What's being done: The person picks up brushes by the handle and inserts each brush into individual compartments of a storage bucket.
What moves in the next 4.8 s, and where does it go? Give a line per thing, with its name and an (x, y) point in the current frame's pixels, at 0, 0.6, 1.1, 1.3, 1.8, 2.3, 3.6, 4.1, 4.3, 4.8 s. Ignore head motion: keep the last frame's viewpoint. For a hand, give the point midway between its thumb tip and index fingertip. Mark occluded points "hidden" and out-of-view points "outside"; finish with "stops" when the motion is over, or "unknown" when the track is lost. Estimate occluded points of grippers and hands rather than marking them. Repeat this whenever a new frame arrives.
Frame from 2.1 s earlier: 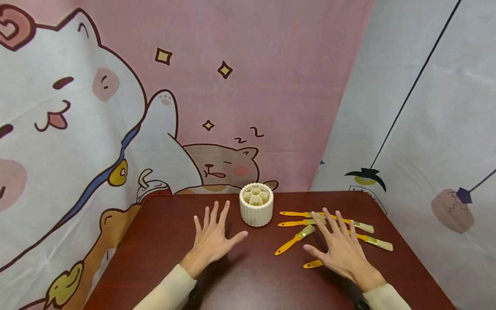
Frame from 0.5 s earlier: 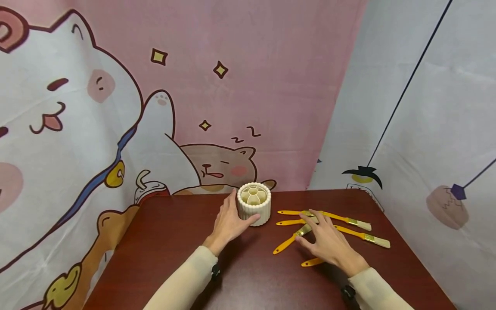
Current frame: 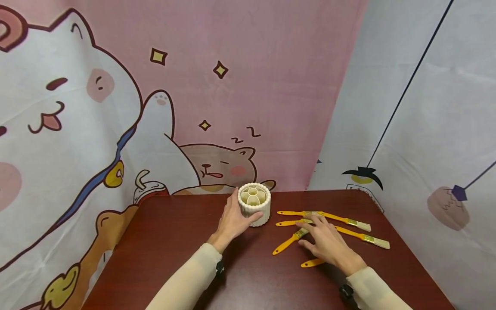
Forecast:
cream ribbed storage bucket: (254, 204) (254, 204) (254, 206) (253, 208) (251, 214) (250, 222) (250, 233) stops
yellow-handled paintbrush: (295, 238) (295, 238) (294, 238) (294, 238) (294, 238) (294, 238) (297, 237) (300, 231) (301, 229) (300, 220)
left hand: (255, 200) (256, 199) (256, 201) (255, 203) (253, 209) (251, 217) (251, 229) stops
right hand: (304, 234) (302, 236) (302, 238) (302, 237) (303, 237) (304, 238) (307, 238) (311, 233) (312, 231) (310, 225)

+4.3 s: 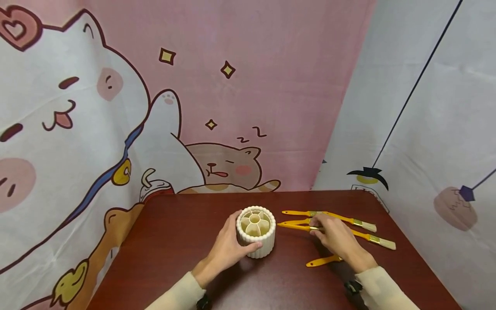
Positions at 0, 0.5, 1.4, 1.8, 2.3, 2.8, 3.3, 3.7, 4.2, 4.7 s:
yellow-handled paintbrush: (306, 228) (305, 220) (303, 209) (303, 206) (298, 206) (289, 210) (279, 213) (271, 217) (266, 222) (264, 224)
right hand: (317, 230) (315, 224) (312, 209) (311, 207) (305, 205) (296, 208) (287, 211) (281, 214) (274, 222) (273, 225)

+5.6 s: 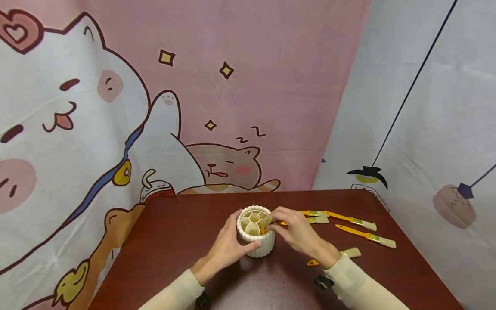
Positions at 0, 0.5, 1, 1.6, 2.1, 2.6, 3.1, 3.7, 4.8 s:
right hand: (271, 228) (270, 230) (269, 231) (270, 231) (271, 229) (277, 227) (285, 228) (300, 234) (338, 243)

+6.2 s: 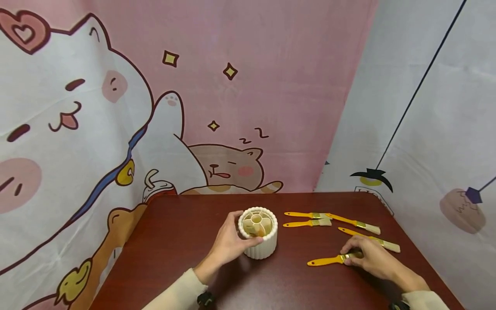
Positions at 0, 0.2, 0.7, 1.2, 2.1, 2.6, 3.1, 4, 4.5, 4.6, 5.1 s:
yellow-handled paintbrush: (336, 259) (336, 260) (336, 257) (329, 250) (319, 235) (312, 231) (298, 237) (271, 233) (267, 225) (267, 227) (264, 229)
right hand: (349, 260) (349, 260) (349, 259) (341, 253) (327, 234) (320, 229) (310, 227) (287, 223) (276, 219) (275, 220) (271, 223)

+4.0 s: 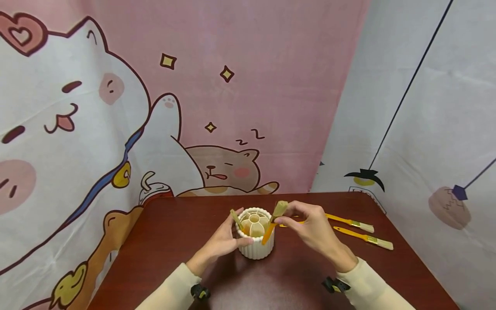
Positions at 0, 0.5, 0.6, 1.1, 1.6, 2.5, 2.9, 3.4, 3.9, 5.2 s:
yellow-handled paintbrush: (273, 222) (264, 220) (263, 221) (259, 223) (256, 226) (255, 229) (255, 230) (255, 230) (253, 231) (247, 229)
right hand: (284, 221) (273, 218) (272, 219) (268, 222) (267, 227) (265, 231) (265, 233) (264, 235) (261, 236) (281, 231)

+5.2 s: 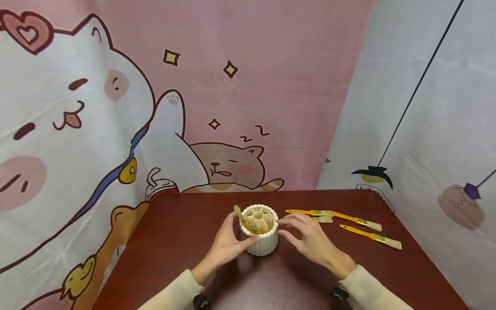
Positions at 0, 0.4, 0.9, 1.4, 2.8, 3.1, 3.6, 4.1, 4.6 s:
right hand: (285, 228) (297, 222) (306, 220) (312, 217) (318, 221) (318, 220) (318, 220) (317, 222) (318, 225)

